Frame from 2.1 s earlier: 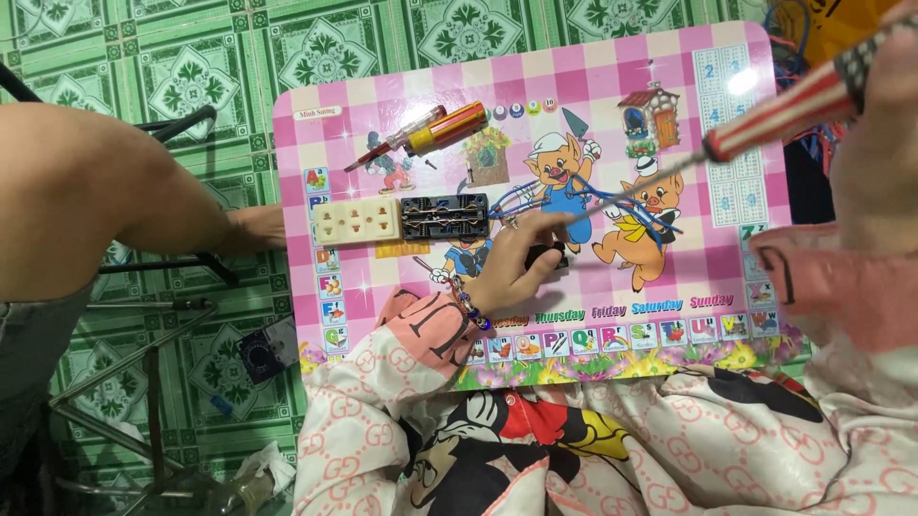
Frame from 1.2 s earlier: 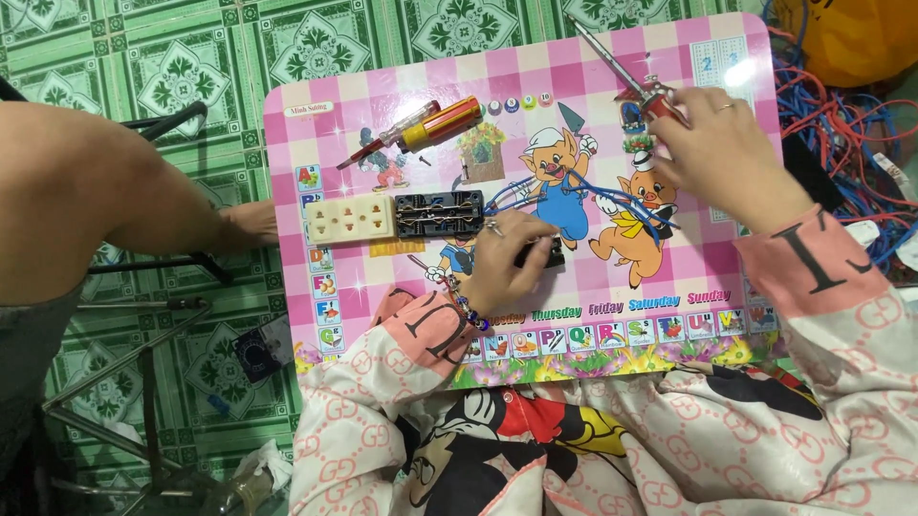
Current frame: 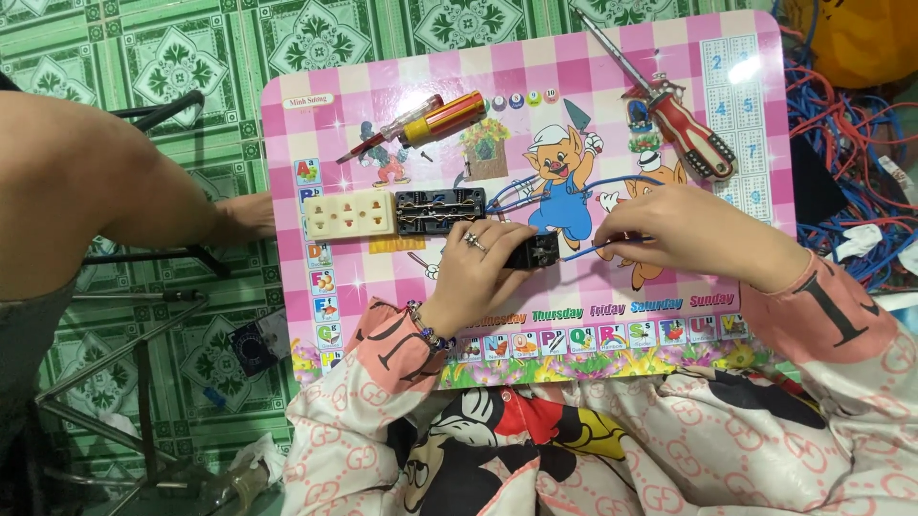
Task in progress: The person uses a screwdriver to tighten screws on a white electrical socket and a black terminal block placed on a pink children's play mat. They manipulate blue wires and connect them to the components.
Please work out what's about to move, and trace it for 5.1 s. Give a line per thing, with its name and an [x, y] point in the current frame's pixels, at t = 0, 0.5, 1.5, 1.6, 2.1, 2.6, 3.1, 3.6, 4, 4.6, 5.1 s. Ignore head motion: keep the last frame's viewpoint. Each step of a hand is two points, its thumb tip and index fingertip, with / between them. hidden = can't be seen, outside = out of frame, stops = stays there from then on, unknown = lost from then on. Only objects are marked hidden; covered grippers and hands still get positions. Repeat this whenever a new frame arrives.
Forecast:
blue wire: [610, 241] [606, 243] [592, 247] [582, 255] [574, 264] [558, 273] [557, 272] [556, 272] [555, 273] [555, 280] [554, 281]
left hand: [530, 261]/[530, 230] [535, 258]/[538, 228] [551, 268]/[545, 229] [551, 265]/[547, 237] [549, 263]/[537, 255] [548, 261]/[541, 258] [549, 268]/[541, 257] [552, 273]/[544, 263] [550, 276]/[543, 271] stops
right hand: [608, 249]/[601, 246] [604, 250]/[603, 243] [606, 250]/[606, 246] [601, 253]/[600, 251] [597, 257]/[592, 258] [577, 271]/[593, 268] [576, 271]/[575, 264] [574, 273]/[582, 267] [580, 268]/[570, 259] [573, 279]/[558, 268] [575, 279]/[565, 268]

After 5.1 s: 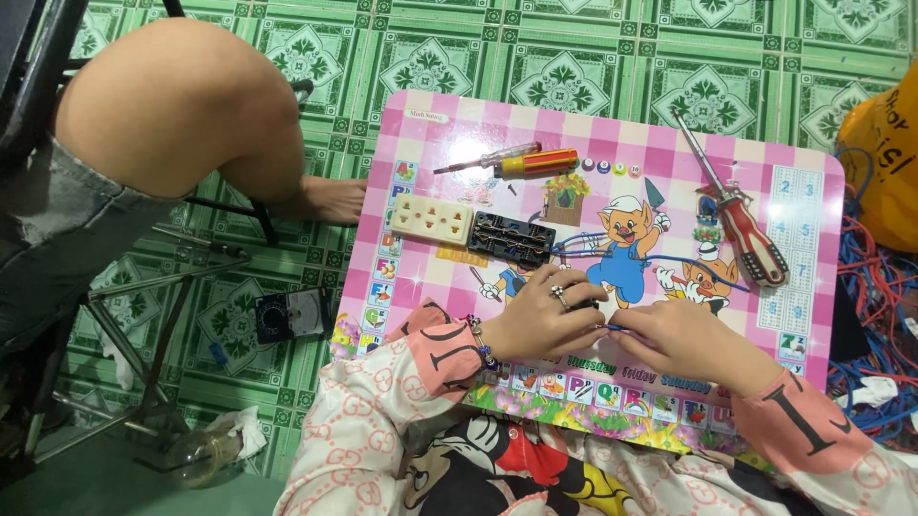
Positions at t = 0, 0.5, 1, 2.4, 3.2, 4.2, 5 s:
blue wire: [612, 328] [617, 324] [621, 312] [626, 303] [612, 301] [612, 302] [622, 302]
left hand: [607, 328]/[598, 321] [604, 326]/[599, 318] [599, 318]/[596, 308] [589, 309]/[605, 289] [519, 250]/[507, 202] [290, 396]/[167, 381] [578, 319]/[581, 271]
right hand: [618, 338]/[609, 326] [621, 331]/[603, 311] [625, 317]/[610, 304] [631, 300]/[630, 299] [607, 312]/[609, 303] [608, 310]/[611, 301] [613, 306]/[623, 302]

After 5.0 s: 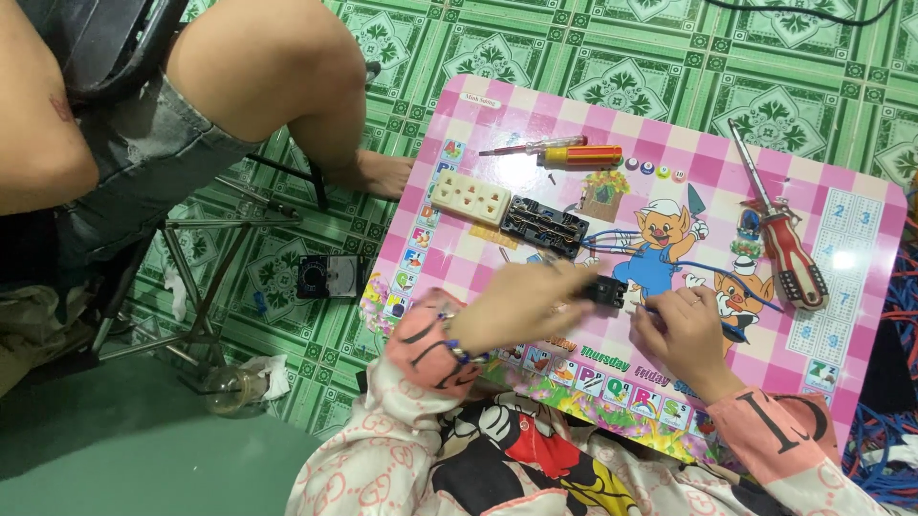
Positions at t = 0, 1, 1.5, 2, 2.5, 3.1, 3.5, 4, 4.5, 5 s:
left hand: [594, 302]/[604, 258] [640, 317]/[645, 311] [632, 313]/[638, 308] [634, 307]/[634, 309] [636, 304]/[635, 301] [634, 303]/[633, 304] [629, 314]/[637, 293] [616, 294]/[638, 269] [624, 302]/[641, 281] [625, 304]/[641, 280]
right hand: [636, 308]/[646, 305] [642, 324]/[642, 316] [640, 322]/[640, 313] [641, 321]/[640, 312] [642, 320]/[639, 311] [642, 320]/[639, 311] [645, 318]/[642, 309] [647, 311]/[643, 300] [641, 307]/[639, 301] [632, 311]/[643, 286]

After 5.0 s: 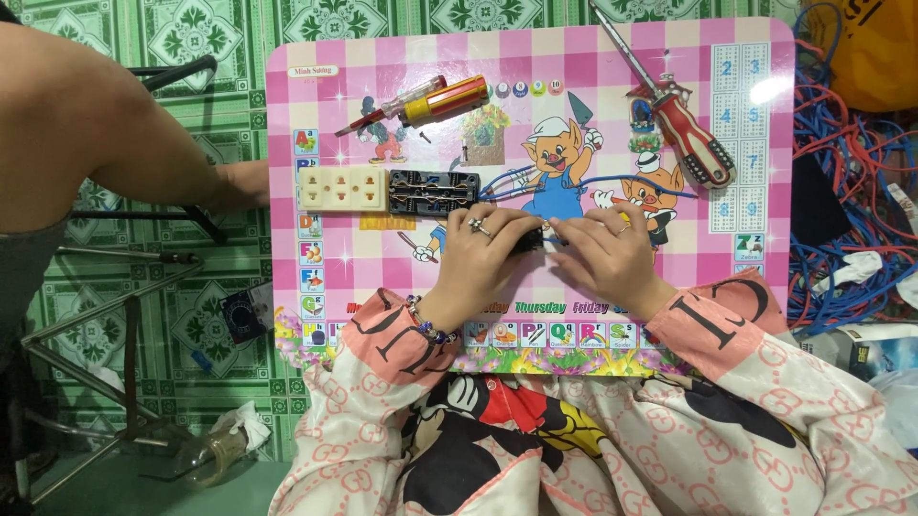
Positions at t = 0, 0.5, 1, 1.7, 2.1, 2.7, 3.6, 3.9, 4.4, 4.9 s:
large red and white handled screwdriver: [670, 109] [670, 109] [670, 109] [670, 109] [670, 109] [670, 109] [670, 109] [670, 109] [680, 92] [707, 159]
small black terminal block: [522, 238] [520, 236] [519, 232] [523, 238] [524, 239] [527, 242] [528, 242] [526, 242] [503, 242] [508, 235]
blue wire: [555, 244] [556, 241] [590, 253] stops
blue wire: [608, 178] [608, 178] [603, 184] [590, 210] [580, 222] [564, 229] [559, 245] [559, 242] [590, 236] [590, 236]
left hand: [537, 249]/[542, 220] [532, 244]/[538, 217] [520, 248]/[534, 212] [526, 248]/[541, 220] [529, 241]/[544, 221] [539, 257]/[545, 225] [544, 257]/[546, 225] [537, 249]/[547, 220] [515, 256]/[520, 201] [518, 204]/[539, 214]
right hand: [547, 254]/[549, 224] [560, 233]/[560, 218] [614, 180]/[611, 179] [597, 212]/[595, 210] [595, 222]/[589, 215] [578, 230]/[575, 221] [565, 253]/[567, 248] [568, 259]/[571, 236] [694, 130]/[721, 102] [748, 121]/[704, 147]

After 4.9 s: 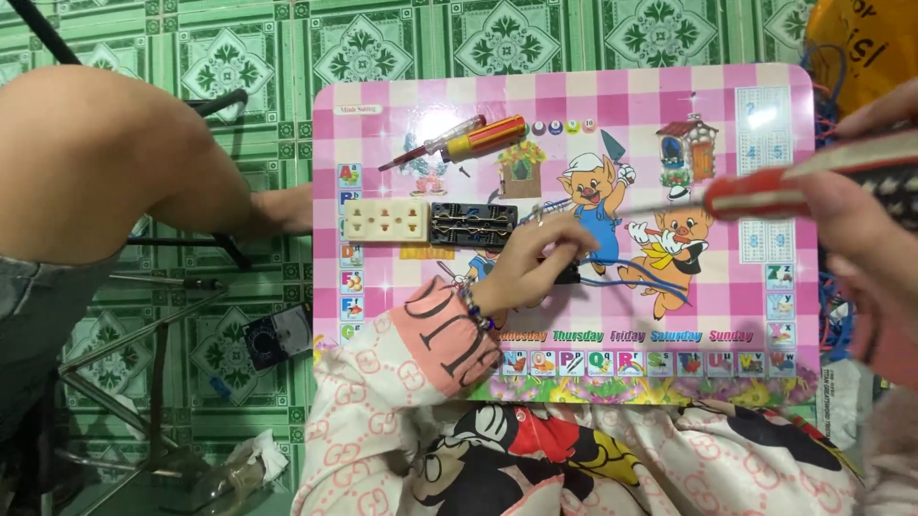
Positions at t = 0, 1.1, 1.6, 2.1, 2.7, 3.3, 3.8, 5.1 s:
large red and white handled screwdriver: [746, 198] [633, 245] [635, 246] [622, 259] [629, 253] [630, 258] [624, 257] [620, 255]
small black terminal block: [561, 268] [560, 266] [572, 267] stops
left hand: [572, 240]/[593, 249] [590, 265]/[604, 252] [594, 262]/[607, 248] [599, 264]/[615, 248] [598, 266]/[616, 246] [597, 266]/[620, 244] [595, 271]/[613, 250] [594, 265]/[615, 240]
right hand: [785, 164]/[740, 185] [642, 256]/[686, 173] [737, 285]/[659, 240] [707, 270]/[684, 187] [718, 262]/[706, 181] [682, 296]/[702, 161] [663, 294]/[687, 173] [647, 277]/[683, 211]

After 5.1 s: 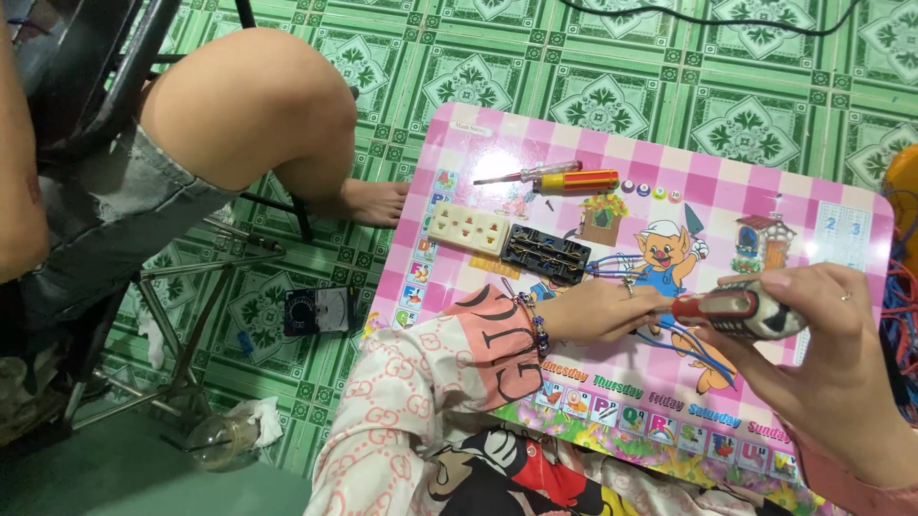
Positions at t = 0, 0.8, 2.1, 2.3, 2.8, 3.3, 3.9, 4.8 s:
large red and white handled screwdriver: [700, 308] [701, 310] [750, 333] [728, 345] [722, 332] [714, 329] [715, 331] [721, 335]
left hand: [649, 321]/[677, 303] [654, 340]/[669, 307] [641, 332]/[679, 320] [643, 335]/[671, 321] [653, 336]/[665, 328] [653, 337]/[669, 327] [656, 342]/[677, 331] [656, 340]/[668, 332]
right hand: [715, 338]/[776, 281] [697, 325]/[772, 285] [724, 339]/[838, 326] [723, 389]/[780, 358] [689, 357]/[775, 295] [733, 391]/[794, 326] [742, 370]/[820, 313] [756, 380]/[804, 317]

